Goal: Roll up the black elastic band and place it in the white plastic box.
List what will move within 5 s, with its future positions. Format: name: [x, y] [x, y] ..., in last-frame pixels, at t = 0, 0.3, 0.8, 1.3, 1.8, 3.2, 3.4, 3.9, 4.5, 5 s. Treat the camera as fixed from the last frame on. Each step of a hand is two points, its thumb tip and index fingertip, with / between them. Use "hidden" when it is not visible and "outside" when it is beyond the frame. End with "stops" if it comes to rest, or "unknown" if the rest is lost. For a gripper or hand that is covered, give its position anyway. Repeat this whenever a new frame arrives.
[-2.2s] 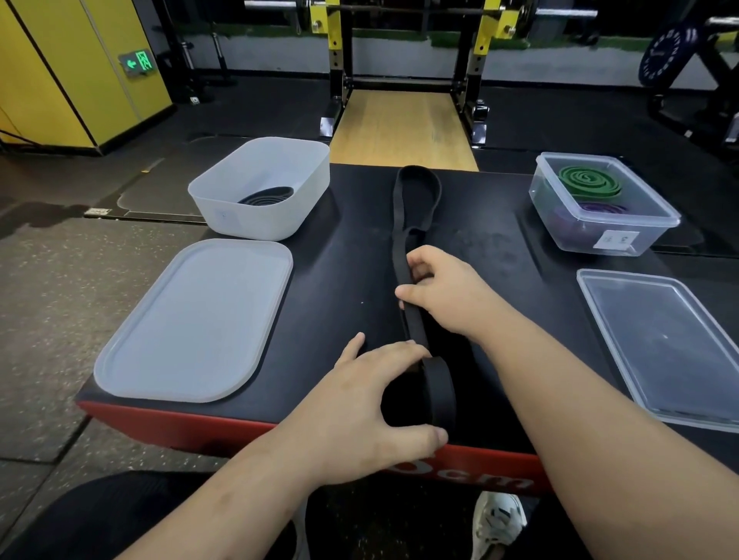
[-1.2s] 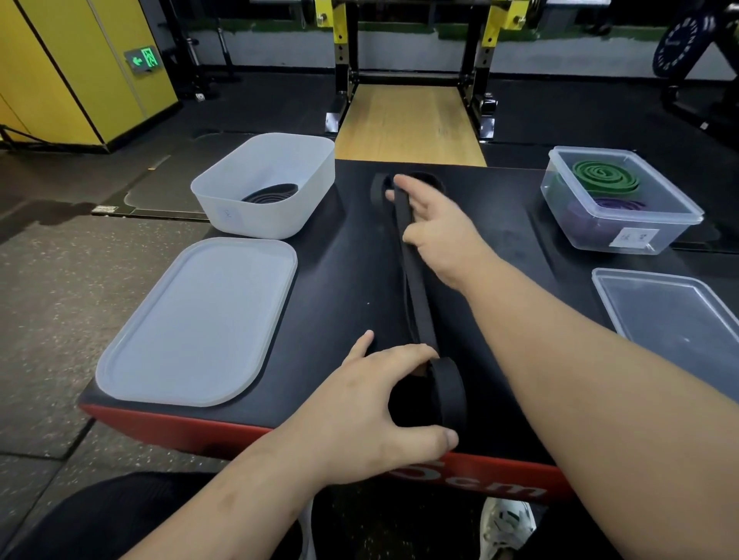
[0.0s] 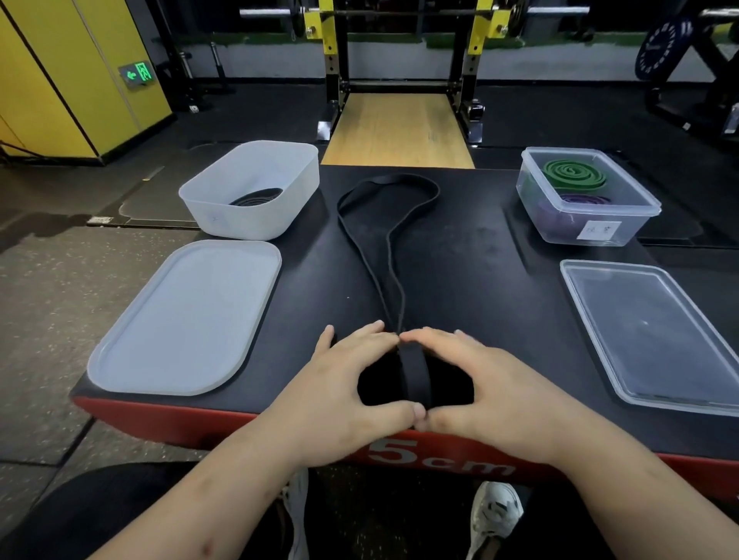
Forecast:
black elastic band: [411, 356] [421, 353] [415, 354] [412, 347] [411, 349] [415, 346] [409, 347] [403, 341] [408, 351] [398, 342]
left hand: [420, 400]/[413, 330] [433, 395]/[418, 328] [428, 408]/[427, 343] [423, 387]/[415, 333] [423, 410]/[417, 333] [431, 412]/[417, 339] [428, 409]/[414, 335] [426, 403]/[404, 318] [424, 415]/[407, 323] [415, 418]/[406, 325]
right hand: [409, 422]/[397, 327] [424, 426]/[409, 326] [406, 334]/[388, 308] [442, 399]/[407, 319] [415, 417]/[402, 341] [419, 394]/[404, 334] [416, 402]/[402, 331] [416, 307]/[406, 308] [409, 270]/[427, 284] [386, 254]/[390, 248]

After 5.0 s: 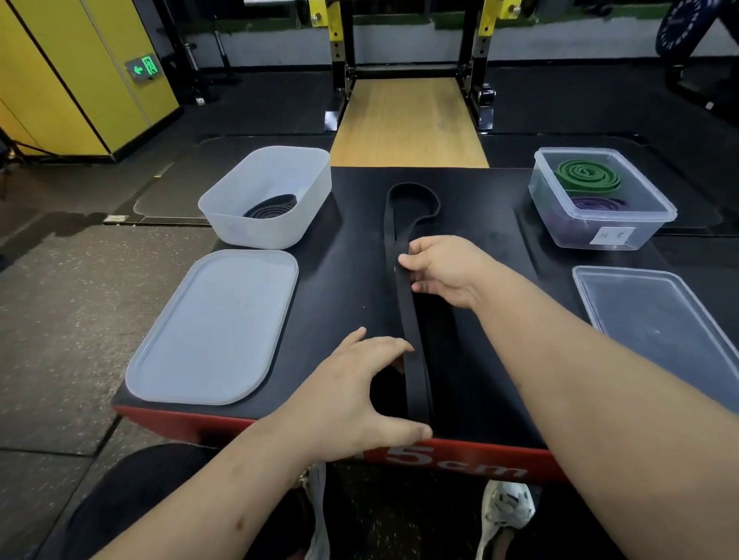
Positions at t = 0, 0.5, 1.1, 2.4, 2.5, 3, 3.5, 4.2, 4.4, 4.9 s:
black elastic band: [413, 353] [398, 339] [399, 337] [427, 325] [426, 325] [442, 358] stops
left hand: [432, 431]/[422, 340] [426, 445]/[418, 344] [425, 440]/[418, 341] [454, 416]/[437, 328] [453, 418]/[436, 330] [460, 421]/[444, 333] [463, 414]/[449, 339] [454, 417]/[447, 343] [450, 410]/[453, 343] [446, 416]/[446, 339]
right hand: [400, 265]/[404, 259] [384, 272]/[391, 276] [388, 256]/[397, 231] [418, 256]/[409, 242] [419, 263]/[407, 248] [439, 335]/[421, 319] [453, 429]/[436, 329] [443, 433]/[431, 326] [446, 430]/[431, 336] [450, 431]/[434, 333]

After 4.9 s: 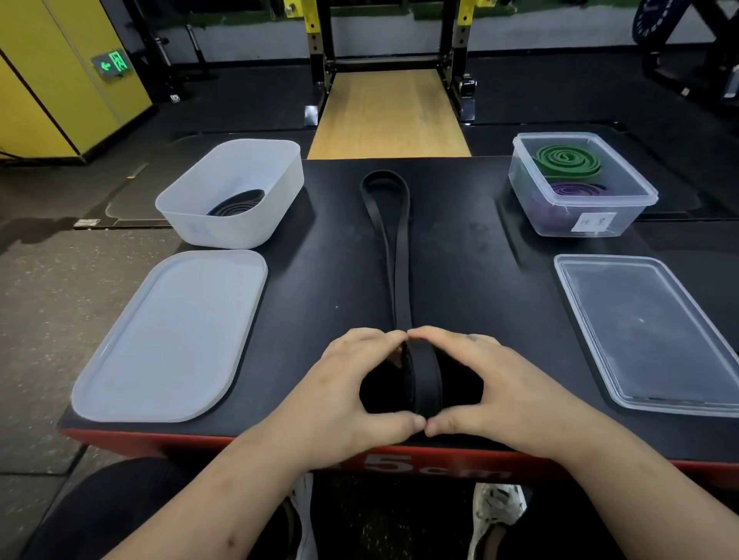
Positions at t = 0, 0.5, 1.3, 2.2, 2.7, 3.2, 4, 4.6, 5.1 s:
left hand: [421, 423]/[420, 339] [422, 430]/[415, 355] [426, 421]/[422, 355] [432, 437]/[427, 351] [433, 437]/[425, 347] [420, 442]/[404, 334] [421, 432]/[399, 318] [420, 421]/[401, 317] [419, 422]/[401, 322]
right hand: [426, 439]/[406, 333] [421, 423]/[407, 340] [419, 417]/[405, 339] [418, 416]/[405, 337] [415, 428]/[405, 337] [423, 334]/[422, 313] [382, 328]/[375, 292] [394, 204]/[405, 187] [396, 199]/[393, 196]

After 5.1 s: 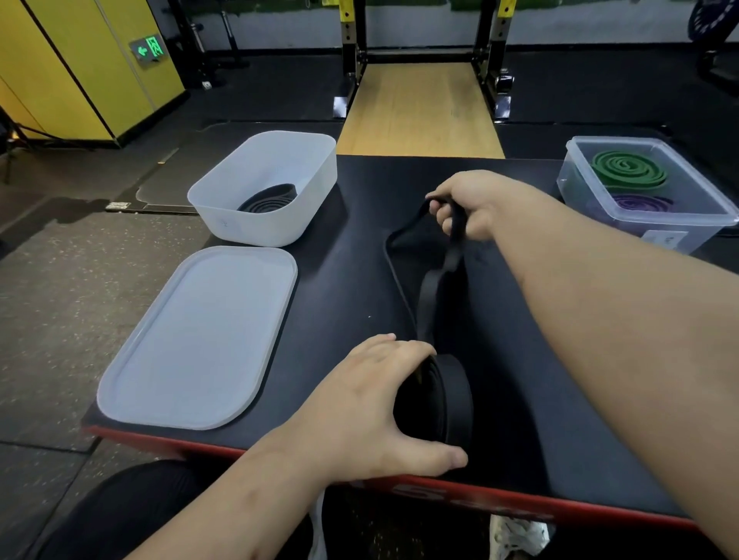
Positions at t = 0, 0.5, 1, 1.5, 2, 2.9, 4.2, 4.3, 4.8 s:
black elastic band: [447, 375] [444, 375] [446, 379] [444, 379] [449, 384] [444, 388] [457, 386] [455, 387] [449, 382]
left hand: [462, 459]/[443, 342] [461, 459]/[440, 342] [462, 465]/[439, 346] [462, 448]/[440, 361] [458, 461]/[456, 366] [458, 480]/[454, 354] [472, 485]/[465, 356] [475, 481]/[463, 355] [474, 489]/[454, 335]
right hand: [436, 201]/[433, 199] [418, 217]/[437, 188] [409, 254]/[411, 240] [475, 440]/[428, 346] [448, 458]/[430, 355] [453, 462]/[438, 355] [461, 441]/[442, 350] [475, 460]/[446, 340] [462, 447]/[445, 343]

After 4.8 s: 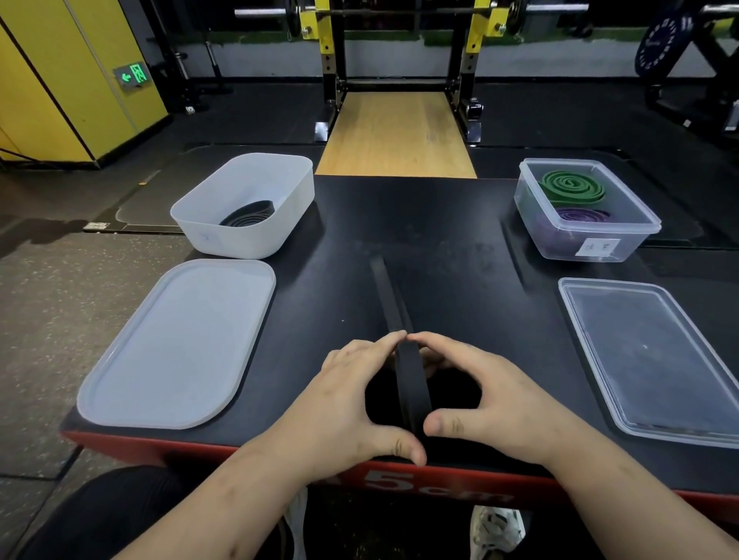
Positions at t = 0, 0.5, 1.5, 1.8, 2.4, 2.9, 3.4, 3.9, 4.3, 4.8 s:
black elastic band: [410, 372] [418, 376] [430, 379] [434, 380] [436, 379] [439, 384] [444, 384] [447, 397] [446, 381] [441, 380]
left hand: [432, 466]/[415, 330] [440, 462]/[435, 344] [446, 462]/[436, 344] [452, 450]/[445, 360] [450, 454]/[434, 340] [456, 460]/[457, 366] [464, 450]/[459, 360] [408, 399]/[442, 359] [420, 422]/[435, 335] [461, 447]/[468, 358]
right hand: [421, 428]/[407, 337] [423, 424]/[408, 343] [435, 440]/[419, 346] [433, 427]/[416, 353] [434, 428]/[419, 344] [442, 429]/[426, 341] [448, 450]/[430, 333] [465, 463]/[434, 349] [447, 418]/[432, 343] [444, 435]/[427, 331]

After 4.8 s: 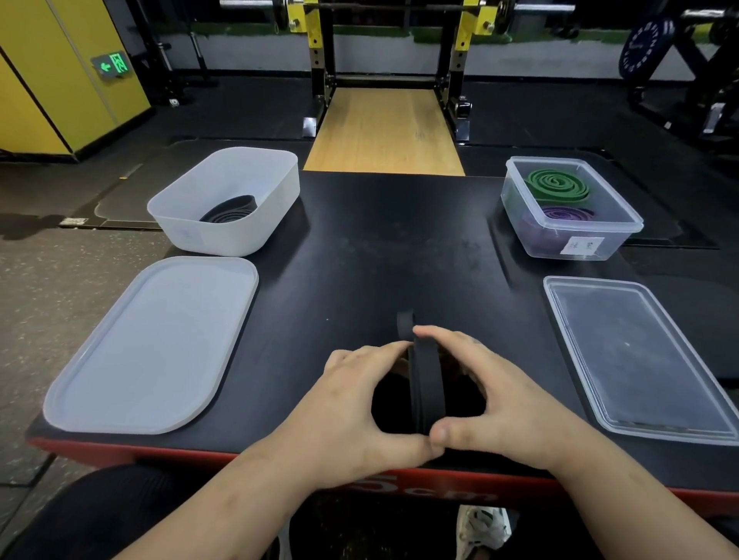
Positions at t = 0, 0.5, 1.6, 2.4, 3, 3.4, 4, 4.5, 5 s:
black elastic band: [425, 381] [423, 369] [415, 378] [405, 381] [404, 383] [398, 377] [401, 377] [402, 377] [409, 372]
left hand: [444, 449]/[451, 359] [447, 431]/[434, 341] [407, 428]/[418, 321] [377, 349]/[345, 271] [376, 320]/[389, 304] [363, 308]/[367, 289] [417, 317]/[416, 316] [424, 323]/[434, 323] [421, 397]/[431, 326]
right hand: [427, 437]/[411, 331] [427, 425]/[412, 330] [424, 415]/[418, 328] [427, 378]/[418, 340] [429, 379]/[419, 337] [425, 378]/[419, 336] [425, 380]/[422, 337] [426, 380]/[434, 322] [426, 378]/[417, 319]

